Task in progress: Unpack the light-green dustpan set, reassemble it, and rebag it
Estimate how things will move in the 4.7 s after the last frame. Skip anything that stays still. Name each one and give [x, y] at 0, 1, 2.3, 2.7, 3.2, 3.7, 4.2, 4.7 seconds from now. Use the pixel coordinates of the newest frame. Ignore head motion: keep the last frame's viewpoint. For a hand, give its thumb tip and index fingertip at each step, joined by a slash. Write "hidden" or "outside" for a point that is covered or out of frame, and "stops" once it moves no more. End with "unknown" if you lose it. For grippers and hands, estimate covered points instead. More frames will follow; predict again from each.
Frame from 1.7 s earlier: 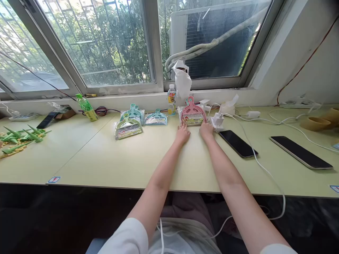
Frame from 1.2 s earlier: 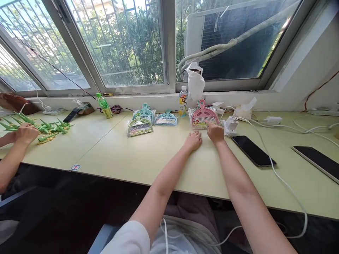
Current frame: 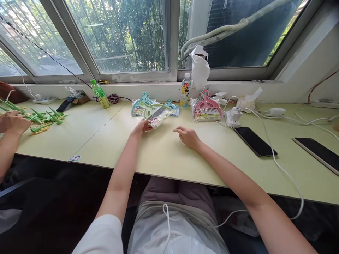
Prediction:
light-green dustpan: hidden [170, 114] [171, 123] [169, 131] [182, 116] [178, 120] [168, 125] [173, 123]
light-green hand brush: hidden [171, 115] [172, 124] [171, 131] [183, 117] [180, 121] [169, 127] [173, 128]
colorful paper label card: hidden [176, 122] [180, 127] [180, 131] [190, 120] [187, 122] [197, 136] [202, 139]
clear plastic bag: hidden [172, 112] [169, 118] [163, 126] [127, 115] [127, 122] [130, 122] [130, 122]
right hand: [180, 134]/[173, 134] [182, 123]/[180, 131] [181, 124]/[183, 123] [179, 128]/[180, 125] [192, 117]/[195, 117] [188, 119]/[191, 120] [194, 133]/[194, 124] [180, 125]/[181, 125]

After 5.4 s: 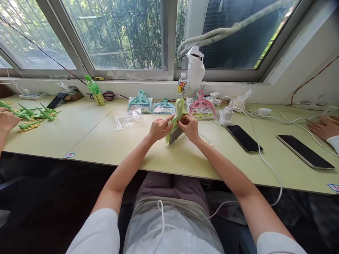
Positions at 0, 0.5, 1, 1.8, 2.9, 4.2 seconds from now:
light-green dustpan: [175, 120] [165, 124] [166, 132] stops
light-green hand brush: [177, 126] [206, 108] [197, 139] [198, 138] [194, 139] [195, 116]
left hand: [172, 125]/[176, 115] [154, 115]/[157, 116] [151, 120]/[155, 120] [150, 122]/[156, 120] [150, 122]/[154, 120] [150, 115]/[146, 107]
right hand: [177, 121]/[179, 123] [204, 99]/[200, 101] [192, 131]/[197, 131] [205, 121]/[206, 123] [190, 132]/[193, 132] [195, 110]/[197, 112]

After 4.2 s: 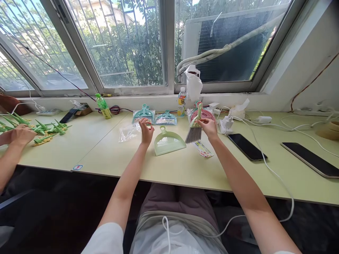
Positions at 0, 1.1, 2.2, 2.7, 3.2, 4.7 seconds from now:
light-green dustpan: [169, 143] [184, 146] [189, 144] [190, 144] [190, 145] [167, 128]
light-green hand brush: [196, 126] [188, 147] [190, 142] [191, 142] [191, 144] [168, 130]
colorful paper label card: [203, 149] [203, 149] [203, 149] [203, 149] [203, 149] [186, 144]
left hand: [153, 126]/[150, 120] [174, 142]/[173, 131] [174, 139]/[178, 140] [175, 141]/[178, 141] [174, 142]/[178, 140] [163, 129]/[160, 127]
right hand: [195, 120]/[198, 122] [184, 140]/[186, 139] [183, 139]/[183, 137] [184, 141]/[184, 139] [185, 140]/[184, 139] [187, 141]/[187, 136]

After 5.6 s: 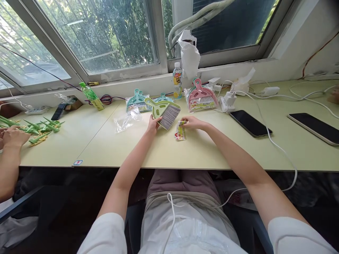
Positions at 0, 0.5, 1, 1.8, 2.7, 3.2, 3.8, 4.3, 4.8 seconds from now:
light-green dustpan: [166, 112] [173, 112] [173, 113] [173, 113] [170, 111] [171, 112] [172, 112] [171, 115] [171, 115]
light-green hand brush: [167, 114] [174, 113] [174, 113] [174, 114] [172, 112] [172, 112] [174, 112] [172, 116] [173, 115]
colorful paper label card: [181, 131] [181, 117] [178, 122] [178, 121] [177, 116] [177, 116] [179, 117] stops
clear plastic bag: [128, 121] [128, 121] [128, 121] [128, 121] [128, 121] [128, 121] [128, 121] [126, 119] [139, 118]
left hand: [162, 117]/[157, 111] [171, 119]/[167, 111] [172, 124]/[168, 112] [172, 124]/[168, 112] [171, 122]/[166, 112] [169, 120]/[165, 110] [158, 110]/[162, 110] [145, 122]/[147, 120] [135, 119]/[138, 118]
right hand: [180, 126]/[180, 124] [183, 114]/[185, 101] [185, 112]/[180, 108] [185, 114]/[181, 104] [177, 119]/[178, 118] [178, 120]/[178, 118] stops

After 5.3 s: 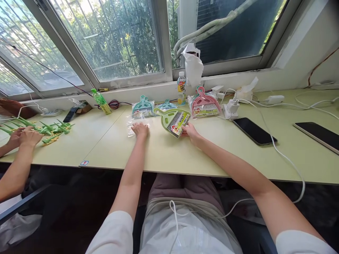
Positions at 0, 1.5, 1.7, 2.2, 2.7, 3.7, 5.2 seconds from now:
light-green dustpan: [173, 121] [173, 122] [173, 121] [174, 119] [176, 118] [179, 117] [179, 114]
light-green hand brush: [175, 121] [175, 123] [174, 122] [176, 120] [177, 119] [180, 117] [180, 115]
clear plastic bag: [138, 127] [147, 109] [159, 106] [158, 102] [167, 107] [173, 111] [176, 110]
left hand: [146, 124]/[143, 125] [150, 119]/[156, 118] [156, 119]/[161, 119] [148, 110]/[144, 108] [165, 119]/[167, 116] [176, 125]/[179, 124] [178, 125]/[178, 122]

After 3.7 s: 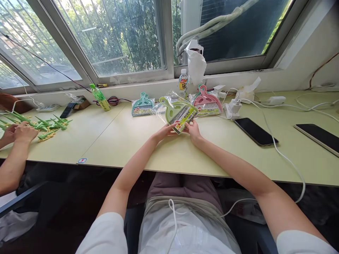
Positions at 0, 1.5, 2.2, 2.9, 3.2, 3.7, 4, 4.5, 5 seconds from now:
clear plastic bag: [174, 109] [178, 109] [181, 110] [177, 108] [176, 110] [179, 110] [177, 110] [182, 108] [181, 110]
left hand: [177, 124]/[180, 123] [179, 123]/[178, 120] [179, 124]/[177, 118] [175, 123]/[174, 118] [177, 123]/[179, 121] [179, 125]/[186, 128] [174, 119]/[177, 116] [178, 121]/[182, 118] [176, 120]/[176, 117]
right hand: [185, 123]/[187, 120] [185, 122]/[188, 120] [196, 112]/[199, 113] [186, 118]/[189, 115] [186, 120]/[188, 118] [187, 118]/[190, 116] [185, 118]/[189, 117] [188, 116]/[192, 114] [186, 118]/[191, 115]

